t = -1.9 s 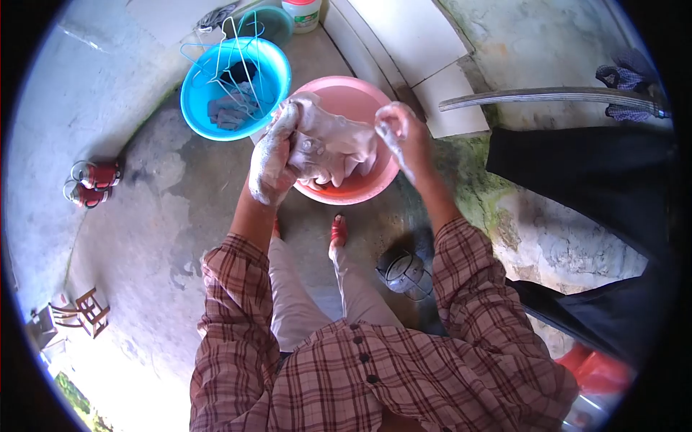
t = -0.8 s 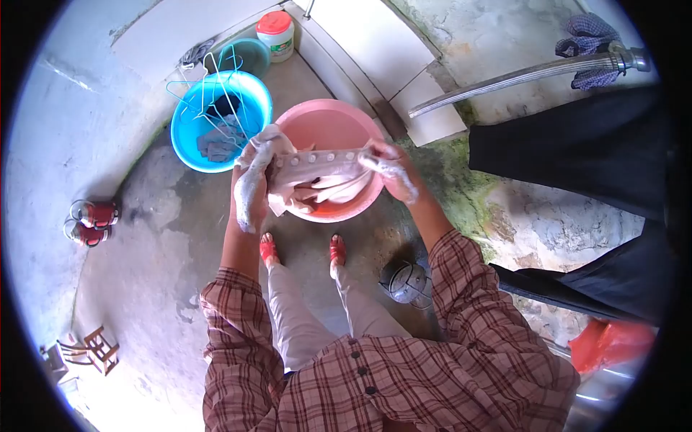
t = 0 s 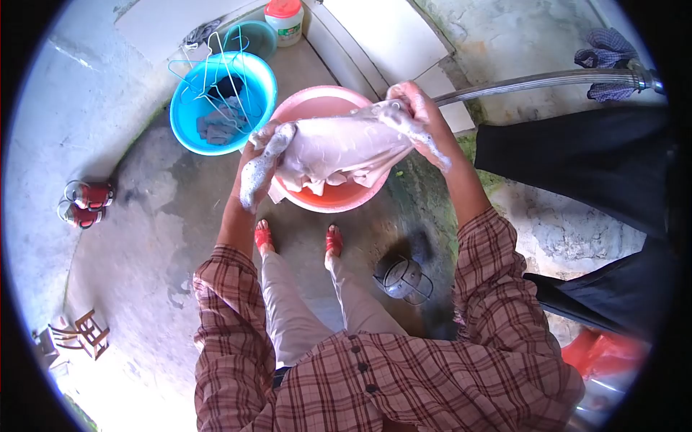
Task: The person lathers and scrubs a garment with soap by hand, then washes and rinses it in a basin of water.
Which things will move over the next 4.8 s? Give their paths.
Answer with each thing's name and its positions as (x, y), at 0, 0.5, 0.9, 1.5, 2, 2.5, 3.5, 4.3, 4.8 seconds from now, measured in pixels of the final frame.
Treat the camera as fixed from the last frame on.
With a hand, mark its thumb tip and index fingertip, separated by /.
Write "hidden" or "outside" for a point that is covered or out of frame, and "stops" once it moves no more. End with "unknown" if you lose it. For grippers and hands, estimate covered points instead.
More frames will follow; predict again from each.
pale pink buttoned garment: (339, 147) (348, 143) (321, 157) (327, 161) (325, 160) (329, 163) (335, 172) (324, 159) (333, 150)
left hand: (288, 129)/(293, 135) (313, 125)/(328, 124) (304, 149)/(318, 157) (321, 149)/(332, 146) (324, 155)/(332, 149) (324, 156)/(340, 154) (318, 163)/(332, 160) (301, 131)/(310, 131) (312, 132)/(322, 133)
right hand: (387, 105)/(388, 102) (389, 100)/(376, 100) (300, 169)/(306, 161) (320, 141)/(320, 133) (309, 140)/(305, 134) (320, 141)/(322, 142) (329, 132)/(330, 129) (320, 136)/(321, 135) (344, 111)/(340, 117)

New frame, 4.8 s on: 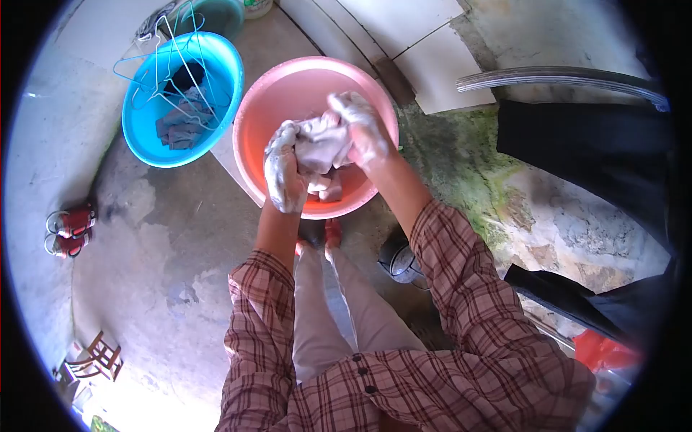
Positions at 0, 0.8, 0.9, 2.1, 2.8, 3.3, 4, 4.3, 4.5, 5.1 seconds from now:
pale pink buttoned garment: (321, 149) (309, 141) (317, 160) (312, 155) (311, 150) (310, 154) (309, 153) (308, 141) (309, 145) (318, 150)
left hand: (288, 127)/(302, 125) (301, 143)/(309, 136) (323, 148)/(323, 139) (292, 160)/(298, 155) (266, 138)/(286, 132) (290, 140)/(295, 145) (313, 154)/(319, 146) (300, 152)/(313, 146) (298, 151)/(313, 143) (278, 131)/(285, 127)
right hand: (332, 94)/(326, 102) (293, 149)/(292, 139) (305, 131)/(300, 122) (285, 189)/(287, 181) (342, 138)/(344, 131) (278, 192)/(283, 180) (302, 147)/(300, 140) (293, 168)/(289, 157) (304, 151)/(302, 142) (343, 93)/(340, 105)

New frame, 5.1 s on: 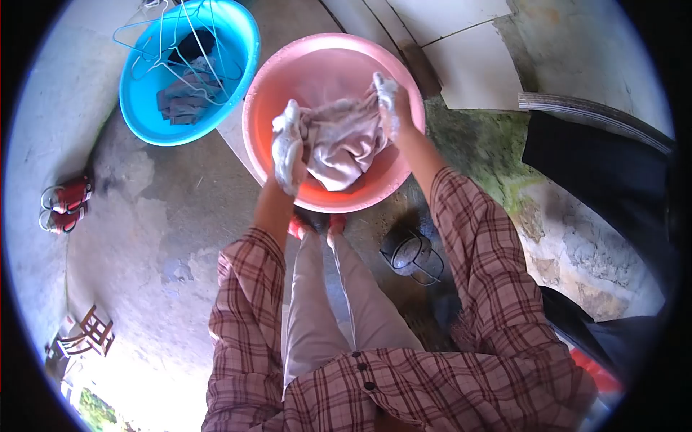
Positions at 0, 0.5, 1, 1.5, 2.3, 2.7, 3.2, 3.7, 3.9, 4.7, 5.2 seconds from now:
pale pink buttoned garment: (341, 138) (341, 149) (337, 162) (332, 154) (339, 98) (338, 98) (325, 130) (327, 131) (335, 131) (323, 135) (328, 131)
left hand: (298, 112)/(306, 109) (322, 123)/(316, 107) (307, 137)/(306, 135) (295, 99)/(294, 96) (279, 89)/(276, 91) (274, 90)/(274, 84) (309, 122)/(297, 104) (323, 116)/(319, 115) (337, 104)/(335, 100) (298, 106)/(297, 111) (298, 108)/(310, 102)
right hand: (375, 78)/(368, 90) (348, 116)/(347, 110) (361, 130)/(360, 129) (363, 83)/(363, 80) (435, 53)/(431, 57) (407, 74)/(408, 61) (351, 134)/(345, 118) (358, 109)/(362, 85) (359, 125)/(352, 85) (360, 145)/(367, 136) (361, 92)/(351, 102)

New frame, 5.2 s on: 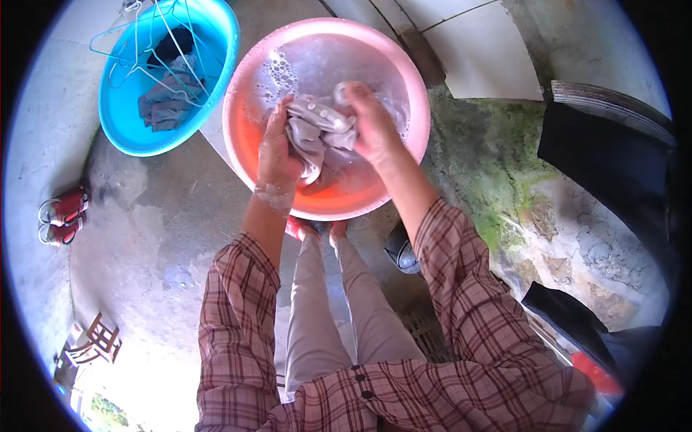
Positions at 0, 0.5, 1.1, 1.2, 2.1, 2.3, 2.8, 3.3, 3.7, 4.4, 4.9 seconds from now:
pale pink buttoned garment: (317, 130) (326, 143) (332, 138) (331, 143) (333, 136) (324, 134) (319, 158) (321, 163) (323, 130) (318, 162) (332, 156)
left hand: (280, 105)/(295, 97) (305, 119)/(321, 111) (299, 129)/(315, 124) (292, 123)/(310, 127) (312, 132)/(309, 131) (284, 108)/(293, 107) (292, 132)/(306, 126) (301, 133)/(315, 124) (297, 137)/(306, 129) (305, 123)/(318, 123) (317, 131)/(329, 136)
right hand: (353, 82)/(342, 95) (314, 102)/(319, 116) (287, 128)/(301, 146) (275, 160)/(292, 176) (364, 89)/(367, 94) (355, 92)/(359, 93) (293, 115)/(300, 119) (300, 110)/(308, 118) (287, 139)/(299, 150) (308, 113)/(314, 122) (334, 85)/(337, 99)

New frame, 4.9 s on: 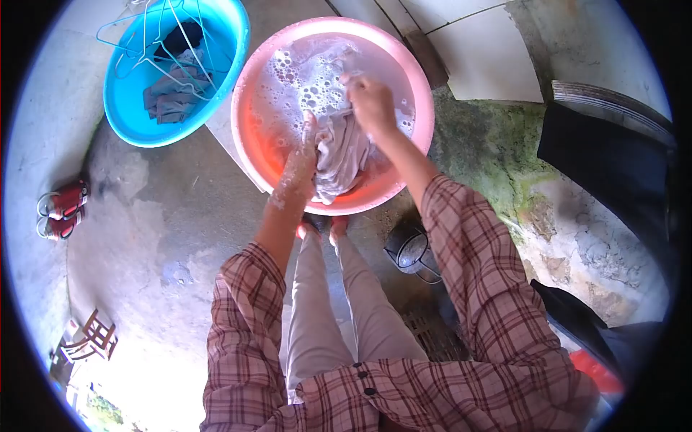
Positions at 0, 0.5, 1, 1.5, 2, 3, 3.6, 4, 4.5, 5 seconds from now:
pale pink buttoned garment: (339, 151) (322, 133) (346, 124) (345, 129) (343, 128) (345, 128) (344, 162) (338, 164) (342, 167) (343, 169)
left hand: (327, 125)/(337, 132) (270, 94)/(285, 95) (300, 103)/(314, 109) (304, 122)/(321, 114) (304, 129)/(319, 122) (303, 107)/(313, 110) (314, 122)/(330, 115) (312, 131)/(326, 120) (317, 132)/(328, 123) (322, 133)/(333, 123)
right hand: (343, 82)/(345, 95) (359, 124)/(363, 115) (281, 170)/(306, 164) (290, 146)/(305, 155) (296, 148)/(304, 153) (373, 84)/(369, 85) (316, 115)/(327, 120) (324, 114)/(334, 122) (330, 105)/(337, 116) (332, 108)/(336, 125)

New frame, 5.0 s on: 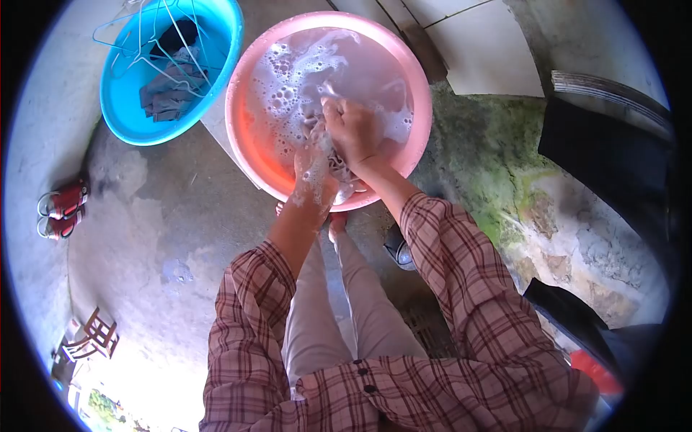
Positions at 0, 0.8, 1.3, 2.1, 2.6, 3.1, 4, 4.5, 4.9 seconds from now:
pale pink buttoned garment: (337, 164) (338, 137) (334, 143) (319, 122) (315, 78) (320, 71) (366, 96) (349, 97) (320, 100)
left hand: (316, 128)/(328, 118) (287, 88)/(307, 102) (300, 132)/(290, 135) (294, 103)/(290, 94) (264, 78)/(253, 84) (245, 57)/(230, 67) (399, 205)/(401, 172) (316, 34)/(334, 47) (256, 34)/(278, 35)
right hand: (324, 102)/(330, 120) (378, 74)/(379, 83) (351, 109)/(354, 103) (353, 77)/(359, 74) (383, 39)/(394, 37) (406, 24)/(415, 23) (419, 33)/(386, 33) (389, 50)/(352, 57) (358, 123)/(354, 102)

